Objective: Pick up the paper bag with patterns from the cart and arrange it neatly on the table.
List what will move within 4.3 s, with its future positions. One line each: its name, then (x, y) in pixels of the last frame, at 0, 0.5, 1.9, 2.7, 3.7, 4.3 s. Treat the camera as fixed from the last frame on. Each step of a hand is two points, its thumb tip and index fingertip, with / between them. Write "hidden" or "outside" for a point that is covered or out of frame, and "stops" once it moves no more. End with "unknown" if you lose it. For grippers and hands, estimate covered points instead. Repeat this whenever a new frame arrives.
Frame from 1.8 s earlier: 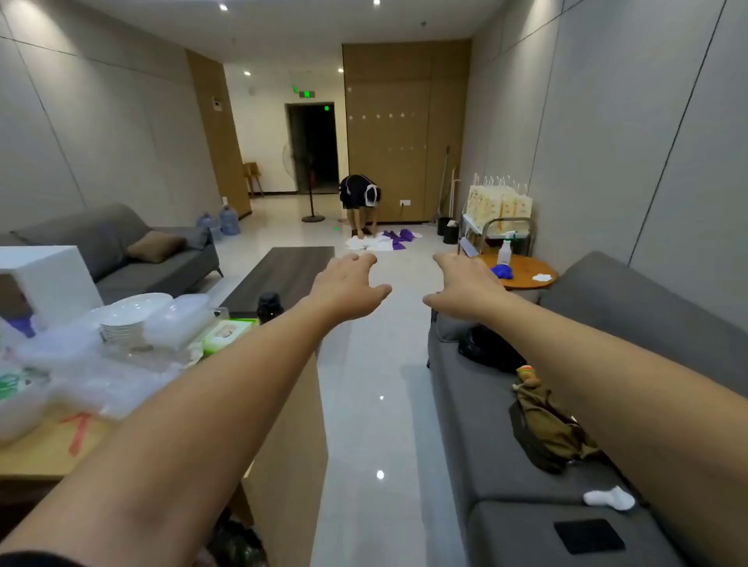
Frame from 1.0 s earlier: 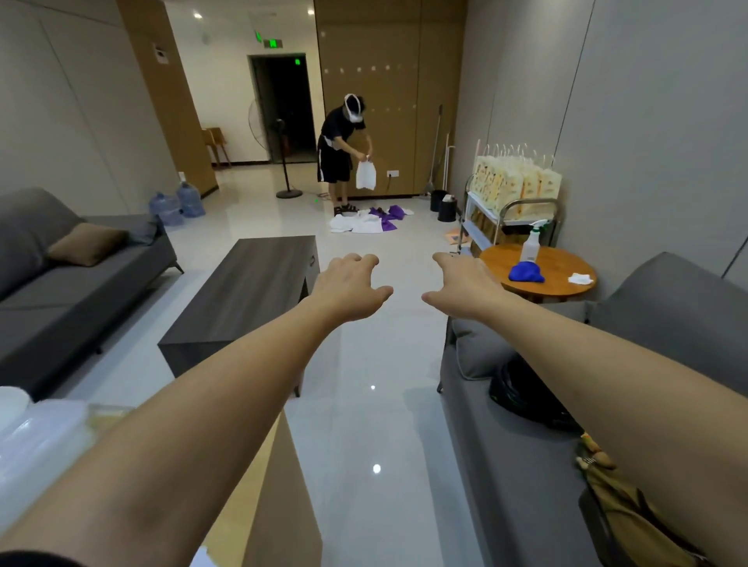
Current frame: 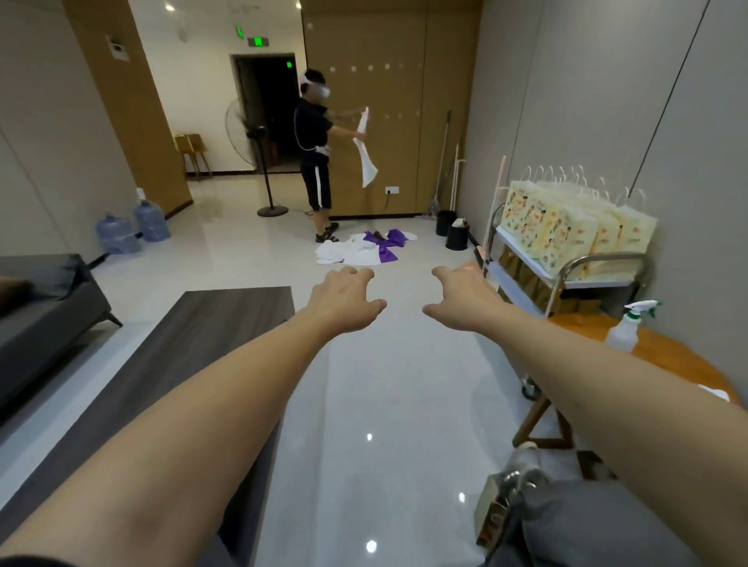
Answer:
left hand: (385, 299)/(369, 273) (401, 218)/(398, 203) (422, 165)/(426, 160) (451, 167)/(456, 164) (488, 175)/(499, 173) (529, 171)/(538, 164)
right hand: (423, 305)/(435, 274) (421, 222)/(433, 212) (429, 170)/(439, 167) (458, 173)/(469, 169) (484, 182)/(499, 181) (532, 178)/(549, 176)

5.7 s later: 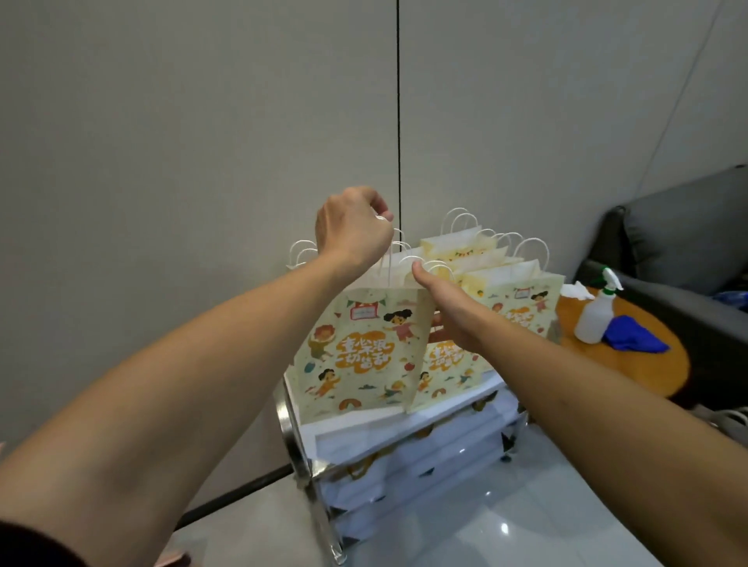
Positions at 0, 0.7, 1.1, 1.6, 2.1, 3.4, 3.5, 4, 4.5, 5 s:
cream patterned paper bag: (363, 348) (708, 409) outside hidden hidden hidden hidden hidden hidden hidden
left hand: (384, 207)/(384, 208) outside outside unknown
right hand: (413, 261)/(398, 289) outside outside unknown

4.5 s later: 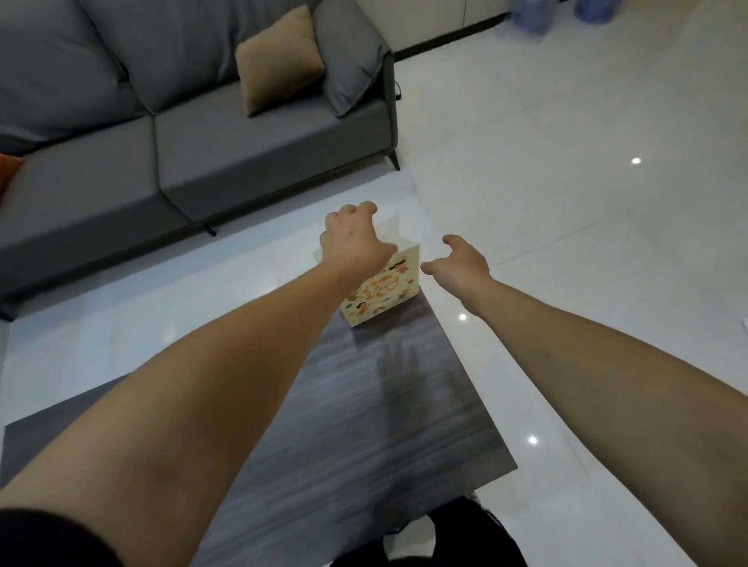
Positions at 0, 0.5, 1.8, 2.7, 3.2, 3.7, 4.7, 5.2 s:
left hand: (393, 243)/(372, 204) (615, 344)/(621, 243) unknown
right hand: (423, 262)/(446, 235) (633, 373)/(714, 321) unknown

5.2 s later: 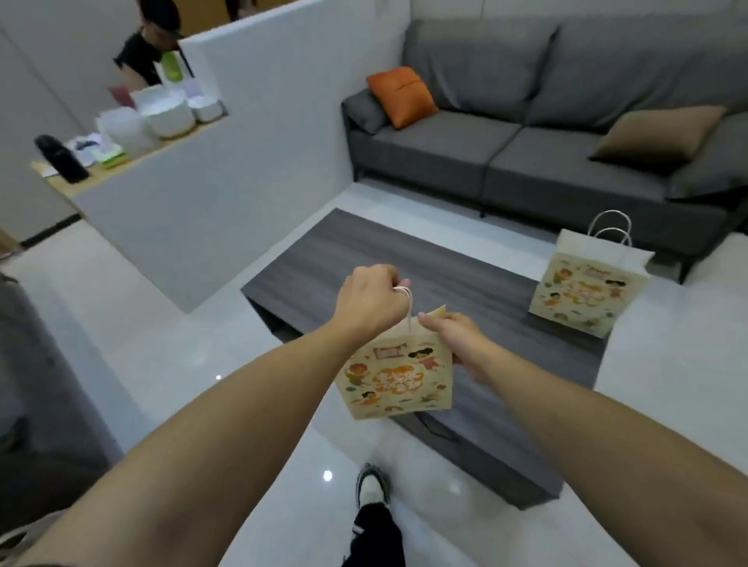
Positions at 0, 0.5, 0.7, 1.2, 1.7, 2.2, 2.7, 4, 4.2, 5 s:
cream patterned paper bag: (396, 371) (487, 341) (507, 345) (560, 338) (577, 328) (580, 325) (573, 320) stops
left hand: (401, 279)/(393, 299) (526, 261)/(521, 268) (559, 262)/(553, 269) (627, 258)/(617, 266) (598, 265)/(603, 271) (604, 264)/(610, 257) (529, 215)/(525, 196) outside unknown
right hand: (415, 313)/(423, 325) (523, 304)/(527, 319) (550, 300)/(555, 323) (615, 294)/(625, 312) (611, 290)/(634, 303) (622, 290)/(640, 299) (565, 237)/(584, 237) outside outside unknown

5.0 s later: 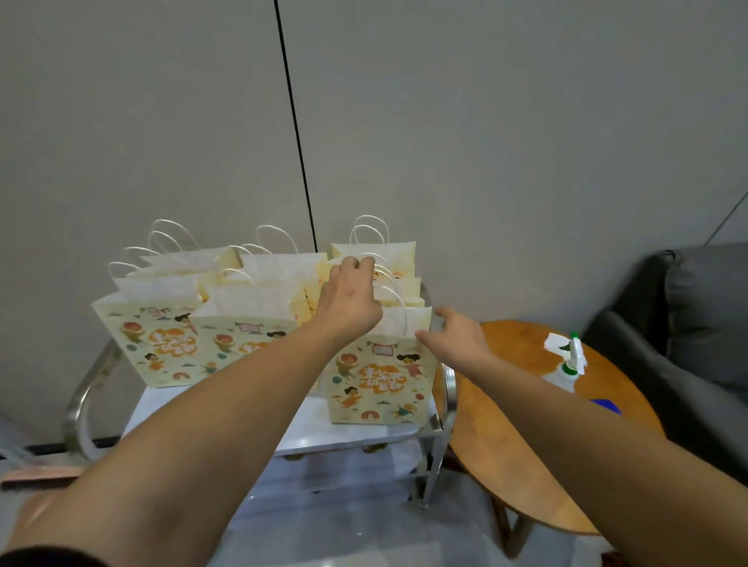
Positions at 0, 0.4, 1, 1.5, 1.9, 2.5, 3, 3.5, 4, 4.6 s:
cream patterned paper bag: (381, 372) (380, 369) (377, 384) (495, 533) outside hidden hidden hidden hidden hidden
left hand: (372, 298)/(370, 266) (390, 283)/(391, 282) (390, 298)/(388, 301) (602, 405)/(595, 414) outside unknown
right hand: (420, 329)/(429, 315) (411, 321)/(422, 319) (413, 358)/(416, 362) (611, 474)/(596, 470) outside unknown

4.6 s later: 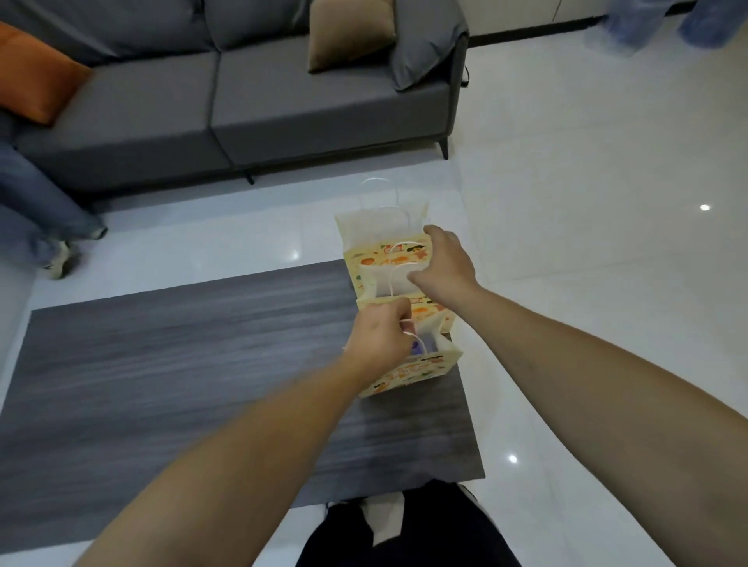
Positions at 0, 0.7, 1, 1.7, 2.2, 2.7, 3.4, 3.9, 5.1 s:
cream patterned paper bag: (406, 291) (394, 280) (406, 281) (406, 281) (406, 281) (406, 281) (406, 281) hidden hidden
cream patterned paper bag: (411, 358) (402, 340) (406, 334) (431, 331) (429, 328) (426, 336) (408, 419) hidden hidden
left hand: (403, 323)/(408, 328) (409, 298)/(411, 297) (409, 290)/(412, 291) (440, 276)/(442, 284) (426, 301)/(431, 286) (409, 327)/(394, 293) (216, 539)/(176, 500) outside unknown
right hand: (414, 274)/(426, 230) (375, 237)/(376, 240) (404, 206)/(402, 220) (464, 306)/(463, 312) (460, 315)/(455, 323) (472, 310)/(463, 333) (309, 470)/(320, 448) outside unknown

